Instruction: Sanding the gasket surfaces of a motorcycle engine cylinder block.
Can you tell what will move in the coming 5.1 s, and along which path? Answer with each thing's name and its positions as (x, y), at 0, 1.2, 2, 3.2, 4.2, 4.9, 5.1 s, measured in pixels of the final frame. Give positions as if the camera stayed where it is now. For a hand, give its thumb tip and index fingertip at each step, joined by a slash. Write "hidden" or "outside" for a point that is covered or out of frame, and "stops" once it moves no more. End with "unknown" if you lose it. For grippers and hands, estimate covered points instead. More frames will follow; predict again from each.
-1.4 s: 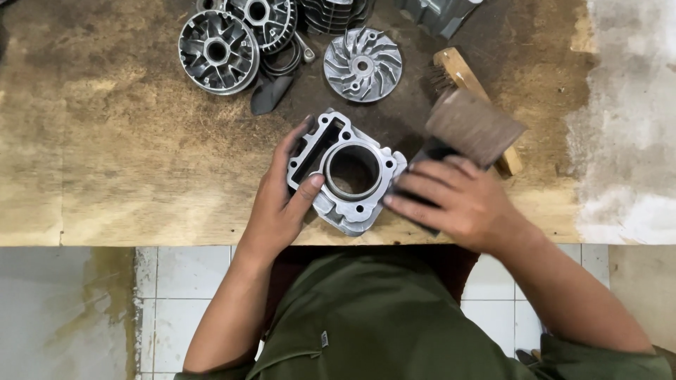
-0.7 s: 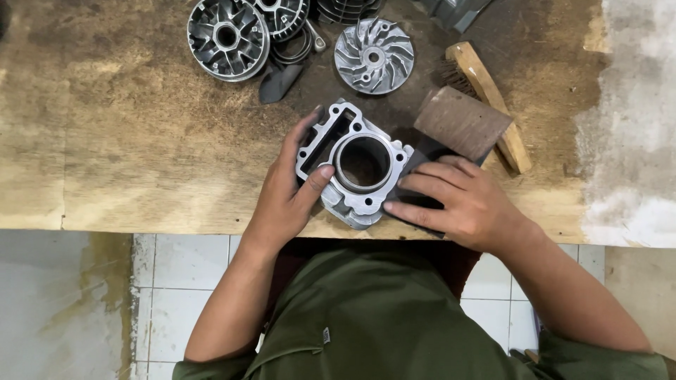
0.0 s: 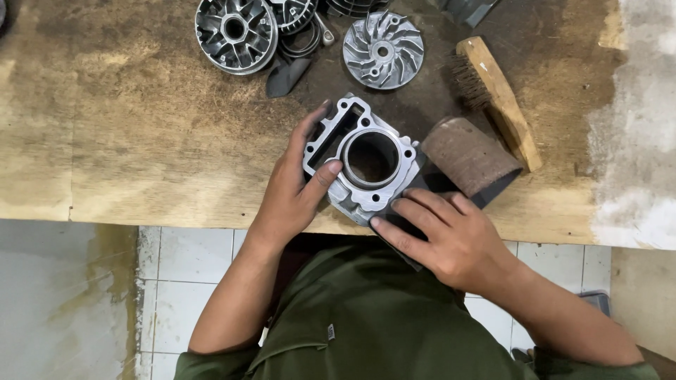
finned aluminium cylinder block: (362, 158) (368, 157) (366, 155) (386, 155) (389, 126) stops
brown sandpaper roll: (468, 167) (476, 182) (493, 148) (537, 57) (499, 52) (484, 51) (493, 39)
left hand: (341, 162)/(326, 110) (345, 158)/(327, 111) (340, 159)/(324, 110) (397, 194)/(377, 113) (376, 168)/(391, 86) (369, 161)/(379, 88) (364, 160)/(375, 89)
right hand: (400, 242)/(377, 216) (406, 235)/(388, 206) (423, 200)/(411, 184) (475, 112)/(450, 96) (443, 141)/(413, 125) (440, 156)/(408, 151) (442, 145)/(410, 131)

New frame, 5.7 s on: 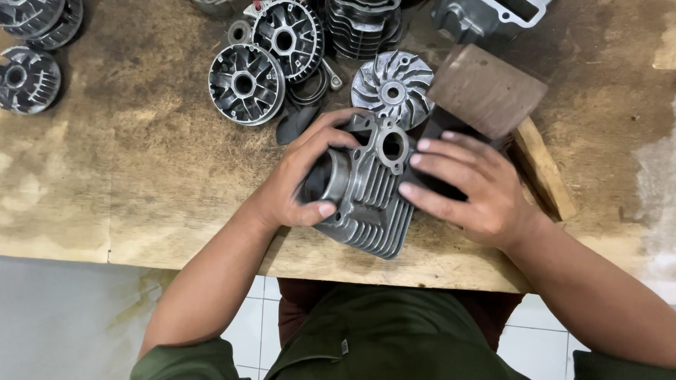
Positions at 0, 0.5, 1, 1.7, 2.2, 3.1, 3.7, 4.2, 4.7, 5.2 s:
finned aluminium cylinder block: (365, 187) (363, 185) (364, 185) (362, 180) (360, 175) (362, 176) (358, 174) (359, 175) (354, 177) (356, 184)
brown sandpaper roll: (483, 99) (479, 117) (491, 112) (540, 86) (489, 110) (470, 148) (472, 195) (465, 192) (476, 163) (479, 133)
left hand: (336, 219)/(358, 148) (336, 213)/(360, 144) (330, 212)/(357, 144) (327, 206)/(351, 138) (327, 196)/(347, 134) (332, 190)/(348, 133) (334, 185)/(343, 128) (335, 193)/(345, 136) (335, 196)/(345, 135) (333, 200)/(345, 136)
right hand: (427, 204)/(401, 191) (424, 215)/(400, 204) (420, 214)/(399, 209) (458, 170)/(431, 161) (431, 200)/(397, 175) (418, 228)/(382, 216) (404, 261)/(363, 233) (381, 265)/(347, 242) (382, 271)/(343, 228) (391, 231)/(356, 183)

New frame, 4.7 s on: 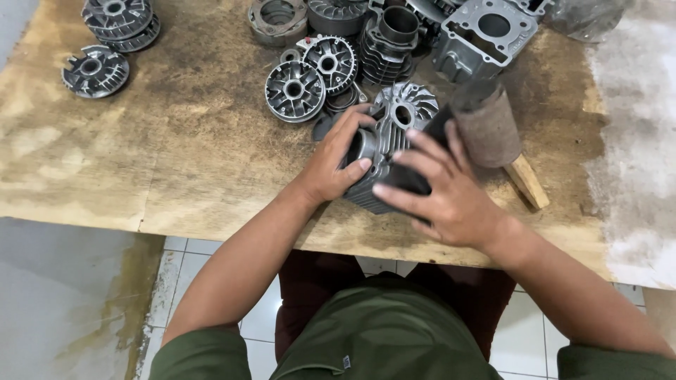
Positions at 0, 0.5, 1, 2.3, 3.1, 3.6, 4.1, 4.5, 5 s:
brown sandpaper roll: (480, 126) (480, 108) (506, 87) (532, 95) (529, 102) (528, 96) (546, 104) (542, 96) (551, 98)
right hand: (409, 224)/(375, 192) (415, 192)/(386, 156) (416, 151)/(401, 100) (418, 159)/(405, 123) (413, 159)/(401, 109) (412, 159)/(403, 103) (430, 159)/(423, 110) (443, 146)/(428, 120) (442, 158)/(424, 139)

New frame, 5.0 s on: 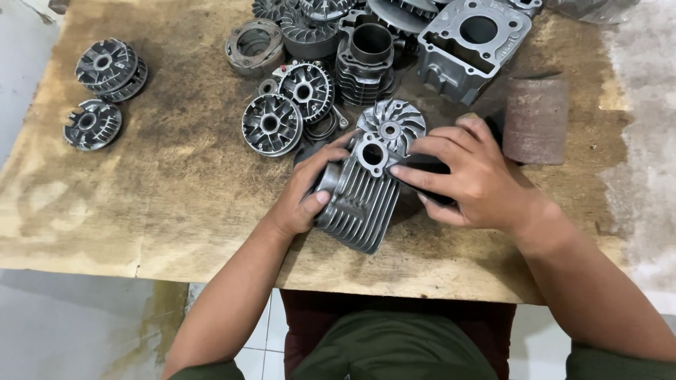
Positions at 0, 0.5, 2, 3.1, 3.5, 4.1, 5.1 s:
finned aluminium cylinder block: (360, 194) (358, 193) (354, 200) (366, 244) (364, 246) (363, 245) (379, 226)
brown sandpaper roll: (532, 120) (538, 116) (475, 129) (558, 206) (566, 200) (558, 205) (592, 214)
left hand: (329, 201)/(355, 159) (328, 191)/(356, 158) (326, 193)/(350, 171) (357, 266)/(356, 226) (354, 273)/(351, 236) (353, 278)/(348, 242) (375, 243)/(363, 214)
right hand: (418, 192)/(397, 172) (423, 176)/(400, 162) (424, 183)/(392, 165) (449, 273)/(417, 239) (451, 285)/(414, 249) (452, 302)/(402, 252) (481, 261)/(452, 219)

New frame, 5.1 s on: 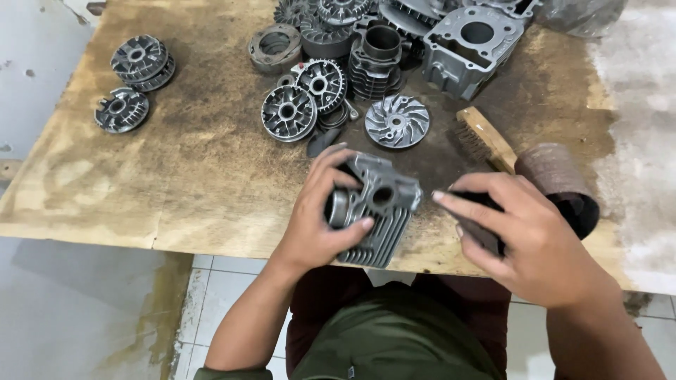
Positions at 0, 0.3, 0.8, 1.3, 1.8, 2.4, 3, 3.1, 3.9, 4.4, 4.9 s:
finned aluminium cylinder block: (372, 209) (397, 195) (407, 194) (385, 184) (373, 185) (378, 186) (380, 188) (378, 188) (377, 195) (377, 192) (382, 191)
brown sandpaper roll: (556, 188) (558, 193) (550, 200) (457, 151) (417, 140) (445, 150) (445, 136) (433, 144) (433, 137) (436, 151) (436, 152)
left hand: (368, 224)/(357, 197) (401, 196)/(383, 176) (421, 217)/(412, 177) (374, 232)/(386, 134) (369, 235)/(381, 129) (371, 235)/(376, 127) (373, 234)/(377, 125) (375, 235)/(379, 127) (379, 226)/(381, 130) (378, 232)/(377, 125) (380, 234)/(381, 130)
right hand: (464, 237)/(438, 197) (473, 215)/(458, 171) (475, 227)/(455, 166) (411, 229)/(393, 195) (381, 224)/(359, 185) (404, 221)/(382, 190) (390, 225)/(380, 174) (385, 237)/(370, 183) (368, 221)/(368, 166) (383, 242)/(371, 190) (378, 255)/(372, 193)

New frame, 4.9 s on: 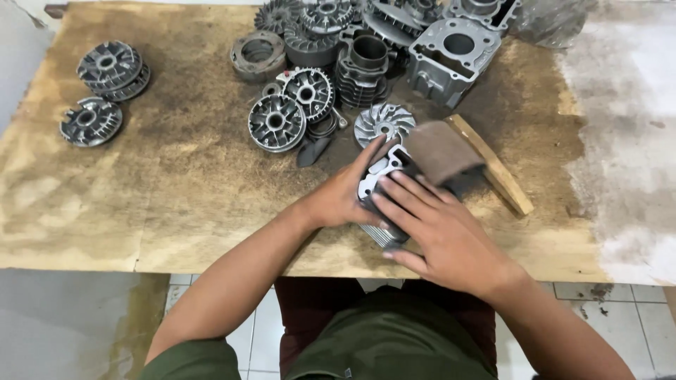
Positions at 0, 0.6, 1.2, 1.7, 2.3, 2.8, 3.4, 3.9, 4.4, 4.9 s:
finned aluminium cylinder block: (383, 192) (384, 192) (380, 189) (381, 190) (397, 189) (402, 196) (411, 197) (406, 198) (423, 200) (396, 199)
brown sandpaper roll: (444, 154) (459, 156) (453, 142) (447, 135) (517, 111) (482, 117) stops
left hand: (381, 234)/(382, 132) (385, 234)/(381, 134) (378, 228)/(380, 132) (381, 231)/(382, 135) (386, 230)/(373, 138) (408, 258)/(352, 175) (407, 255)/(353, 177) (382, 223)/(365, 180) (355, 183)/(403, 217) (386, 256)/(366, 167)
right hand: (384, 255)/(377, 194) (382, 248)/(387, 184) (378, 224)/(381, 166) (383, 218)/(379, 167) (476, 161)/(452, 148) (461, 201)/(458, 165) (435, 224)/(445, 185) (463, 216)/(457, 162) (433, 229)/(448, 169) (459, 219)/(435, 163)

